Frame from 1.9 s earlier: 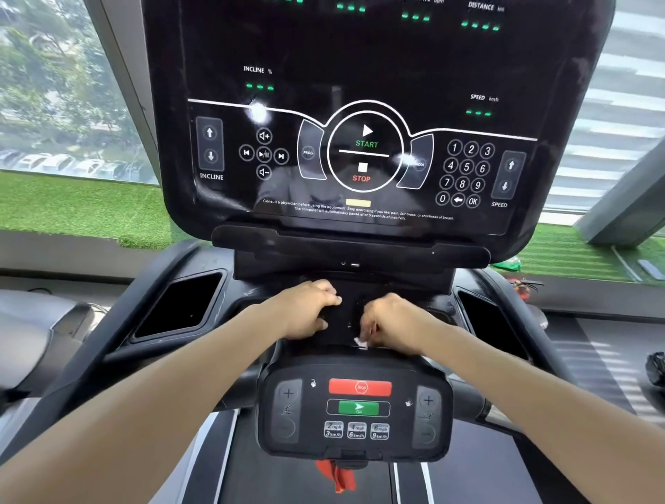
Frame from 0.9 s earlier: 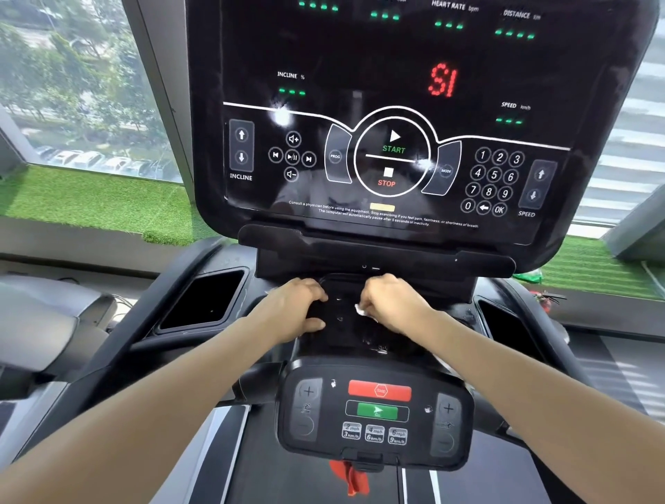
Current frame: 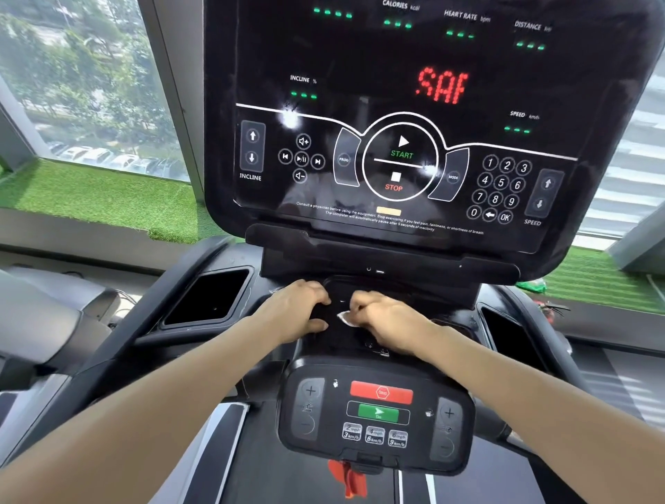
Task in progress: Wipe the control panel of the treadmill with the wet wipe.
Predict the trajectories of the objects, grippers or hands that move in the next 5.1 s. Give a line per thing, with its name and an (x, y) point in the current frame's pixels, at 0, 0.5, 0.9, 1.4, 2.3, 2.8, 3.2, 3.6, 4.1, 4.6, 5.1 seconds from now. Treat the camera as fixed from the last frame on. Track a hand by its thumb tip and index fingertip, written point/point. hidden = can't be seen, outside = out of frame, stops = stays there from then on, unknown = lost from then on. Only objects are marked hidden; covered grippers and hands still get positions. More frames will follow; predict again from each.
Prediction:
white wet wipe: (346, 318) (342, 297) (342, 311) (340, 317) (332, 295) (359, 289) (327, 333) (382, 350) (401, 315) (401, 336) (408, 341)
left hand: (328, 321)/(331, 294) (328, 318)/(333, 291) (328, 320)/(332, 293) (327, 320)/(331, 293) (327, 320)/(333, 294) (325, 317)/(330, 296) (317, 300)/(323, 285) (339, 309)/(350, 298) (399, 315)/(399, 302) (409, 337)/(408, 317) (404, 347)/(409, 347)
right hand: (348, 318)/(355, 319) (345, 299)/(345, 299) (347, 313)/(346, 313) (343, 318)/(347, 315) (334, 301)/(334, 304) (379, 311)/(355, 280) (338, 335)/(324, 334) (414, 340)/(400, 352) (399, 314)/(402, 304) (437, 329)/(434, 328) (437, 323)/(426, 324)

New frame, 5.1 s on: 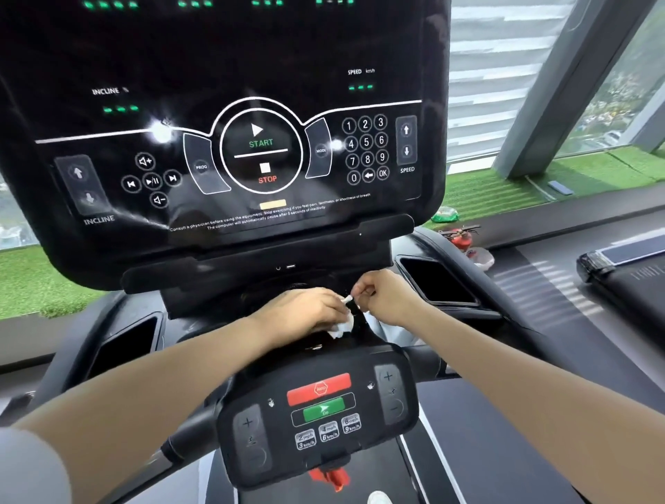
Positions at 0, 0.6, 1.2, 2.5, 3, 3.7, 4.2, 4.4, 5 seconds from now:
white wet wipe: (342, 321) (306, 292) (272, 324) (268, 333) (249, 315) (288, 328) (249, 335) (242, 321) (363, 281)
left hand: (339, 329)/(346, 326) (288, 317)/(290, 308) (275, 316)/(263, 320) (214, 316)/(225, 315) (200, 326)/(210, 320) (210, 334)/(219, 333) (199, 339)/(210, 336) (208, 326)/(219, 322) (310, 288)/(314, 282)
right hand: (361, 293)/(353, 298) (340, 290)/(332, 295) (322, 301)/(316, 307) (277, 335)/(277, 325) (252, 321)/(254, 300) (301, 333)/(293, 329) (258, 345)/(243, 334) (246, 330)/(235, 319) (362, 279)/(360, 277)

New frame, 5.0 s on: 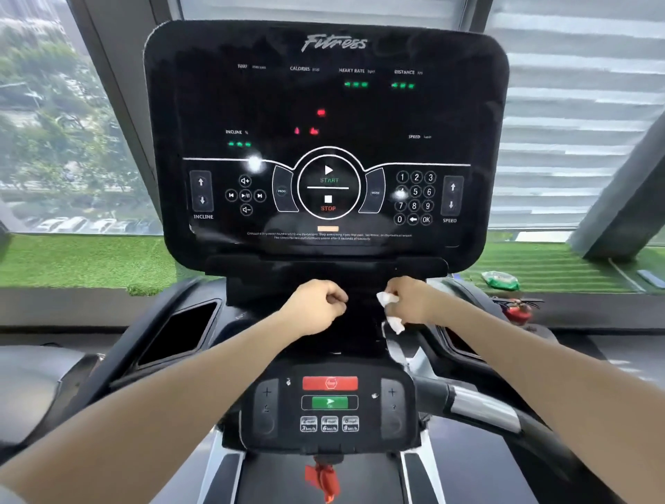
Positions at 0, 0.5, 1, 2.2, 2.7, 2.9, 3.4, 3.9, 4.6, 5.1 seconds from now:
white wet wipe: (391, 310) (370, 310) (376, 326) hidden (203, 338) (213, 312) (199, 346) (225, 330) (258, 310) (236, 317)
left hand: (342, 304)/(347, 300) (351, 321)/(350, 314) (348, 314)/(348, 310) (169, 353)/(184, 338) (181, 367)/(186, 348) (181, 367)/(186, 348) (181, 367)/(186, 347) (181, 366)/(186, 346) (210, 355)/(210, 331) (211, 355)/(209, 339)
right hand: (390, 308)/(389, 306) (388, 308)/(368, 307) (385, 322)/(376, 327) (218, 310)/(217, 313) (205, 333)/(211, 339) (219, 311)/(222, 314) (204, 342)/(209, 349) (216, 327)/(218, 335) (263, 307)/(271, 307) (255, 321)/(245, 325)

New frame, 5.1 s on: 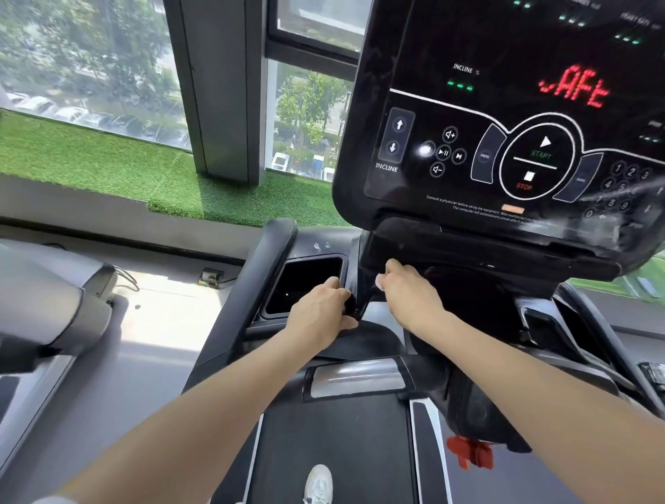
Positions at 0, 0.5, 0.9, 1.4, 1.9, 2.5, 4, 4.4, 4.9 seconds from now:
white wet wipe: (378, 282) (389, 279) (398, 276) (359, 286) (360, 330) (370, 284) (300, 325) (301, 325) (294, 326)
left hand: (357, 318)/(345, 299) (357, 319)/(341, 306) (356, 318)/(340, 308) (356, 317)/(347, 294) (343, 329)/(337, 294) (359, 286)/(361, 290) (263, 307)/(271, 303) (263, 314)/(272, 308) (264, 317)/(274, 315)
right hand: (402, 290)/(389, 291) (408, 289)/(395, 282) (411, 283)/(411, 281) (371, 290)/(371, 293) (363, 319)/(342, 315) (367, 289)/(359, 274) (313, 317)/(308, 328) (305, 316)/(303, 323) (297, 316)/(298, 320)

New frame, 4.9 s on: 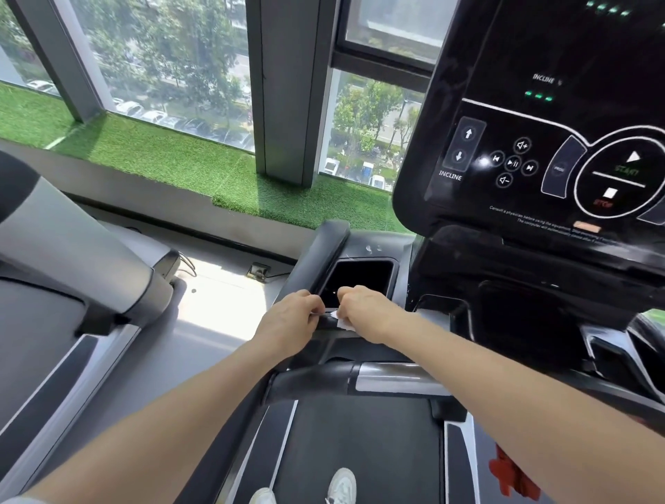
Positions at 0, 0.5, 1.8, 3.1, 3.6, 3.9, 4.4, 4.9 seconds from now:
white wet wipe: (342, 321) (383, 318) (363, 320) (351, 268) (365, 248) stops
left hand: (315, 309)/(323, 309) (322, 313)/(330, 310) (313, 309)/(323, 303) (339, 266)/(343, 269) (338, 260)/(342, 244) (334, 264)/(344, 254) (334, 265)/(345, 257) (331, 267)/(343, 262)
right hand: (346, 312)/(346, 316) (400, 306)/(400, 315) (377, 319)/(371, 323) (359, 272)/(352, 258) (375, 242)/(368, 243) (374, 241)/(369, 244) (378, 241)/(373, 248) (385, 235)/(381, 233)

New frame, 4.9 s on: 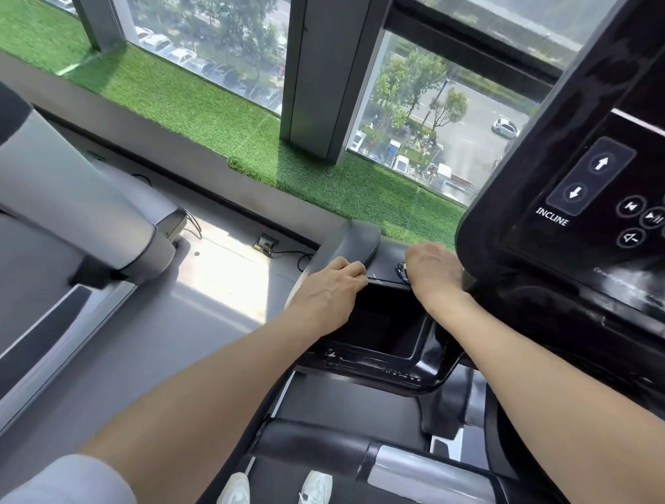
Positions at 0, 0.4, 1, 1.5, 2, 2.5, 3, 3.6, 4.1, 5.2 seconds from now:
white wet wipe: (404, 270) (390, 262) (403, 271) (379, 275) (370, 276) (383, 277) hidden hidden (367, 266) (365, 270)
left hand: (352, 288)/(367, 283) (353, 288)/(366, 282) (356, 285)/(366, 281) (355, 287)/(369, 280) (355, 288)/(367, 281) (354, 288)/(366, 283) (354, 289)/(368, 281) (345, 283)/(359, 269) (334, 280)/(346, 269) (350, 250)/(340, 252)
right hand: (427, 262)/(421, 255) (401, 254)/(397, 252) (418, 265)/(415, 264) (387, 270)/(383, 274) (377, 268)/(375, 273) (393, 269)/(385, 273) (374, 262)/(368, 265) (439, 273)/(431, 272) (379, 268)/(373, 268) (383, 255)/(395, 262)

